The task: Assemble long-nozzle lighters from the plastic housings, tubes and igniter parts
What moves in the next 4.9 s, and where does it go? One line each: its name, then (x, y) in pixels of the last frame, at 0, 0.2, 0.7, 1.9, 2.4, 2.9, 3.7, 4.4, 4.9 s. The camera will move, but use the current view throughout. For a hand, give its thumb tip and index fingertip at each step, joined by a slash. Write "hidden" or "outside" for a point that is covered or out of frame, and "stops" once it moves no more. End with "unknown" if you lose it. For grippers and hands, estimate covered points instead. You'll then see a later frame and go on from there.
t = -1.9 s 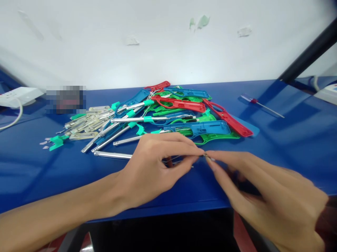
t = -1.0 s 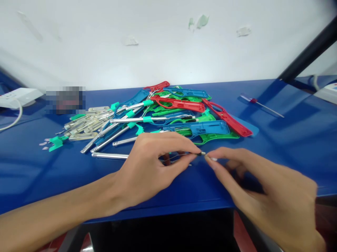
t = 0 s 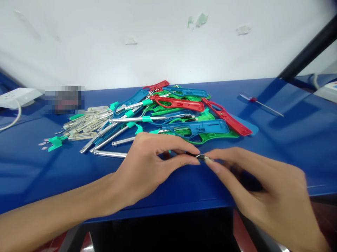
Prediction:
metal nozzle tube with green connector and wired igniter: (124, 155) (124, 155) (126, 154) (126, 154) (125, 156) (128, 154) stops
small white igniter cap: (207, 159) (208, 159) (210, 160) (208, 163) (207, 163) (208, 163) (213, 166) (213, 163) (209, 162)
left hand: (197, 158)/(201, 157) (199, 157)/(208, 161) (199, 158)/(213, 165) (201, 163)/(210, 164) (201, 163)/(205, 161) (201, 157)/(209, 162) (199, 165)/(213, 167) (204, 164)/(215, 168) (204, 165)/(215, 167)
right hand: (213, 165)/(207, 162) (213, 164)/(208, 161) (215, 164)/(211, 162) (217, 167)/(208, 166) (215, 166)/(208, 165) (214, 168)/(209, 165) (216, 167)/(212, 164) (218, 165)/(214, 164) (220, 163)/(212, 165)

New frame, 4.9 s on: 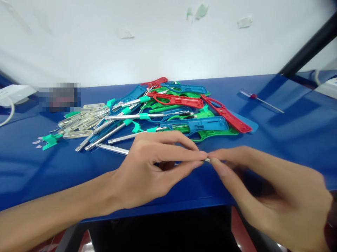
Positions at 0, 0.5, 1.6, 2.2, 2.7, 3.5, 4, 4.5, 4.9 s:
small white igniter cap: (208, 160) (205, 158) (219, 157) (214, 159) (214, 159) (211, 162) (212, 169) (210, 168) (209, 168)
left hand: (202, 163)/(214, 164) (201, 160)/(211, 162) (196, 156)/(206, 154) (199, 160)/(210, 158) (199, 158)/(210, 158) (201, 160)/(212, 165) (199, 165)/(215, 173) (193, 167)/(216, 183) (204, 167)/(216, 162)
right hand: (219, 160)/(211, 162) (217, 163)/(209, 160) (213, 157)/(213, 159) (212, 160)/(219, 161) (212, 159)/(218, 162) (207, 160)/(214, 163) (202, 168)/(210, 169) (197, 173)/(208, 181) (200, 171)/(204, 176)

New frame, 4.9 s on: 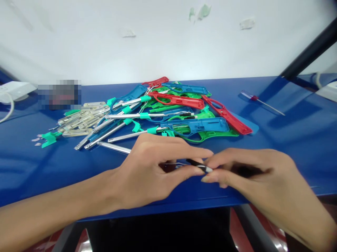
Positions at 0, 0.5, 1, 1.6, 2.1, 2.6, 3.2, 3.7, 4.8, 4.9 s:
metal nozzle tube with green connector and wired igniter: (127, 150) (125, 152) (127, 153) (126, 150) (127, 153) (128, 153) (150, 154) (160, 153) (144, 109) (145, 107)
small white igniter cap: (209, 169) (207, 165) (207, 170) (209, 160) (211, 177) (209, 169) (212, 149) (221, 141) hidden hidden
left hand: (204, 168)/(217, 163) (202, 166)/(207, 171) (200, 167)/(204, 173) (200, 162)/(204, 152) (189, 165)/(203, 175) (194, 164)/(203, 169) (171, 154)/(179, 146) (172, 154)/(168, 153) (152, 107)/(156, 100) (150, 107)/(155, 103)
right hand: (200, 172)/(204, 177) (203, 168)/(204, 173) (203, 165)/(206, 176) (209, 166)/(205, 164) (201, 176)/(209, 180) (203, 169)/(207, 174) (213, 150)/(210, 160) (224, 141)/(216, 149) (227, 138)/(218, 124) (228, 138)/(218, 125)

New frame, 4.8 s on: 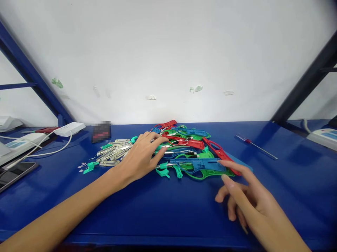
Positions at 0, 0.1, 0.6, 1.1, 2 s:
metal nozzle tube with green connector and wired igniter: (160, 147) (160, 146) (157, 140) stops
left hand: (166, 148)/(168, 142) (165, 148)/(168, 144) (173, 171)/(158, 185) (170, 167)/(170, 165) (168, 163)/(168, 166)
right hand: (223, 178)/(219, 164) (224, 178)/(218, 165) (222, 181)/(212, 171) (208, 188)/(202, 172) (210, 186)/(206, 180)

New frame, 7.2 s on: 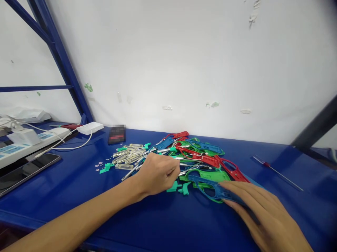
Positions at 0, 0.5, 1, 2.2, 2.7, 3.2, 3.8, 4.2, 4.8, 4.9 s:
metal nozzle tube with green connector and wired igniter: (171, 170) (171, 172) (173, 174) (178, 164) (179, 162) (183, 165) stops
blue plastic lighter housing half: (219, 190) (211, 214) (215, 204) (211, 218) stops
left hand: (175, 164)/(165, 177) (177, 168)/(171, 174) (179, 174)/(173, 176) (183, 160)/(180, 160) (186, 161)/(183, 162) (189, 167)/(190, 163) (189, 172)/(191, 166) (189, 173)/(191, 167) stops
right hand: (230, 207)/(222, 186) (217, 226)/(212, 214) (219, 216)/(214, 199) (217, 231)/(211, 218) (218, 230)/(212, 218) (216, 229)/(212, 215) (216, 228)/(210, 212) stops

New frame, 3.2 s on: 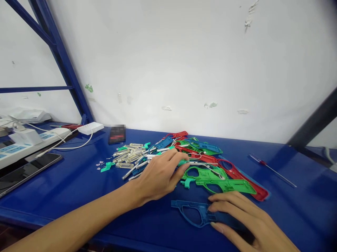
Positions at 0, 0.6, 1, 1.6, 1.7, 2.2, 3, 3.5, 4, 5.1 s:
metal nozzle tube with green connector and wired igniter: (182, 163) (185, 165) (185, 166) (183, 166) (183, 166) (183, 164) (173, 195) (166, 198) (165, 198) (171, 196)
left hand: (188, 165)/(189, 161) (188, 170)/(190, 164) (187, 171)/(190, 165) (185, 170)/(190, 164) (185, 171)/(191, 164) (184, 168)/(190, 162) (173, 197)/(182, 197) (165, 203)/(176, 200) (169, 203)/(175, 197) (169, 198)/(172, 207)
right hand: (213, 223)/(209, 211) (213, 222)/(207, 208) (213, 221)/(207, 206) (213, 222)/(207, 207) (214, 221)/(207, 207) (213, 221)/(208, 209) (214, 219)/(208, 201) (218, 220)/(211, 206) (217, 219)/(215, 190) (218, 220)/(209, 199)

